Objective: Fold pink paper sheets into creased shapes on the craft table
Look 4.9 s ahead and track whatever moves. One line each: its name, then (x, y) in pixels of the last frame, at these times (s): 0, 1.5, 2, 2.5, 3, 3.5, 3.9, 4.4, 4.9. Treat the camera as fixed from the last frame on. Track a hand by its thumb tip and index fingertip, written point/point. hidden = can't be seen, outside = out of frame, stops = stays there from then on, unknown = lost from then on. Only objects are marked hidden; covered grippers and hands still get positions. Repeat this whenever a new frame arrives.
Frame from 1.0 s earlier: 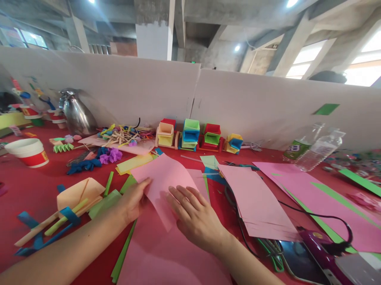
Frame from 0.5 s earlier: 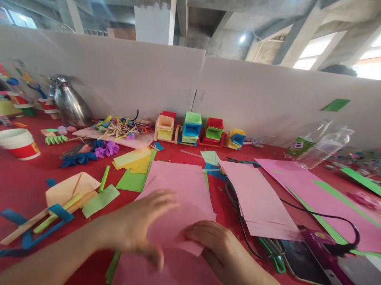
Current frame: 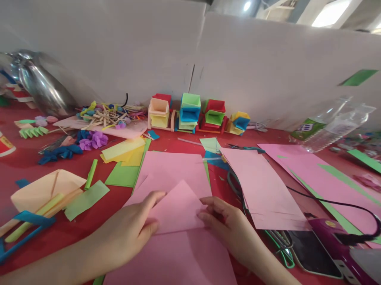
folded pink paper sheet: (173, 207) hidden (164, 205) (161, 206) (158, 207) (156, 209) (157, 209) stops
right hand: (201, 211)/(197, 207) (205, 215)/(197, 201) (213, 209)/(212, 219) (208, 216)/(217, 229) (209, 216)/(214, 229) (208, 215)/(216, 228) (209, 212)/(217, 228) (212, 209)/(223, 227) (212, 219)/(226, 231)

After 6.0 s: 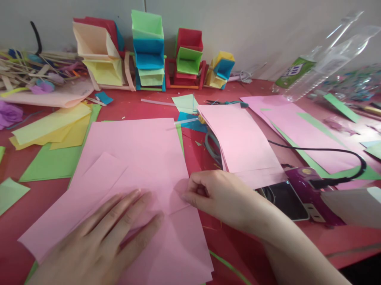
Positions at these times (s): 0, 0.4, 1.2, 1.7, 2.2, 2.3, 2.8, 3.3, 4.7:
left hand: (141, 265)/(161, 220) (150, 270)/(169, 219) (159, 250)/(173, 213) (148, 243)/(173, 213) (165, 274)/(176, 215) (166, 276)/(177, 217) (165, 240)/(183, 214) (168, 232)/(184, 209) (169, 243)/(186, 207)

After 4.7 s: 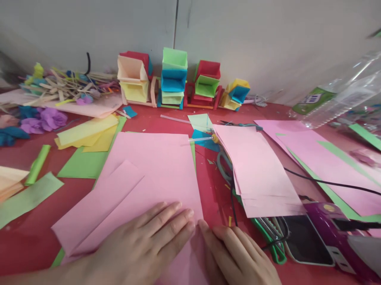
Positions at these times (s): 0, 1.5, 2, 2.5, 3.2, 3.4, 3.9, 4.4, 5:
folded pink paper sheet: (125, 210) (123, 210) (116, 212) (118, 210) (119, 207) (116, 209) (115, 208) (117, 222) (118, 228)
left hand: (176, 260)/(194, 225) outside/(193, 225) outside/(193, 228) unknown

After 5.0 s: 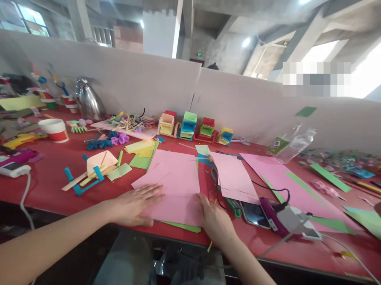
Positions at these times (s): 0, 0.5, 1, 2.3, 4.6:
folded pink paper sheet: (164, 185) (165, 181) (174, 152) (174, 149) (176, 152)
left hand: (152, 224)/(165, 194) (158, 221)/(168, 199) (167, 140)/(155, 129) (173, 151)/(176, 148) unknown
right hand: (197, 202)/(195, 194) (179, 184)/(185, 182) (188, 156)/(191, 146) (182, 158)/(182, 159) (184, 160)/(185, 163)

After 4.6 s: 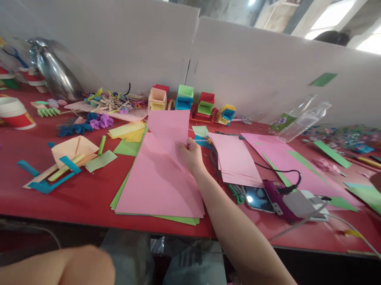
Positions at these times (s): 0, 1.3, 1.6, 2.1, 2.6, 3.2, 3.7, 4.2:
folded pink paper sheet: (170, 135) (174, 125) (173, 126) (161, 119) (153, 116) (153, 111) (155, 124) (174, 136)
right hand: (179, 144)/(181, 147) (182, 142)/(184, 145) (181, 139)/(179, 139) (170, 146)/(171, 152) (170, 150)/(170, 156) (172, 153)/(167, 156) (172, 153)/(171, 167) (181, 140)/(181, 151)

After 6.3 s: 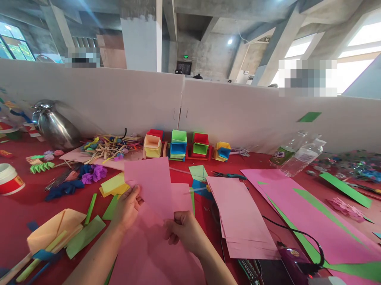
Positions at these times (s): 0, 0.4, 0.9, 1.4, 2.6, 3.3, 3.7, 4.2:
folded pink paper sheet: (151, 184) (153, 185) (171, 194) (160, 212) (164, 211) stops
left hand: (140, 185)/(140, 185) (135, 182)/(133, 185) (147, 194)/(149, 194) (126, 230)/(152, 216) (142, 222)/(135, 229) (138, 205)/(138, 201) (140, 202)/(142, 205) (149, 217)/(147, 217)
right hand: (164, 220)/(169, 230) (168, 222)/(173, 231) (190, 201)/(185, 200) (183, 231)/(169, 219) (179, 223)/(185, 229) (181, 216)/(194, 225) stops

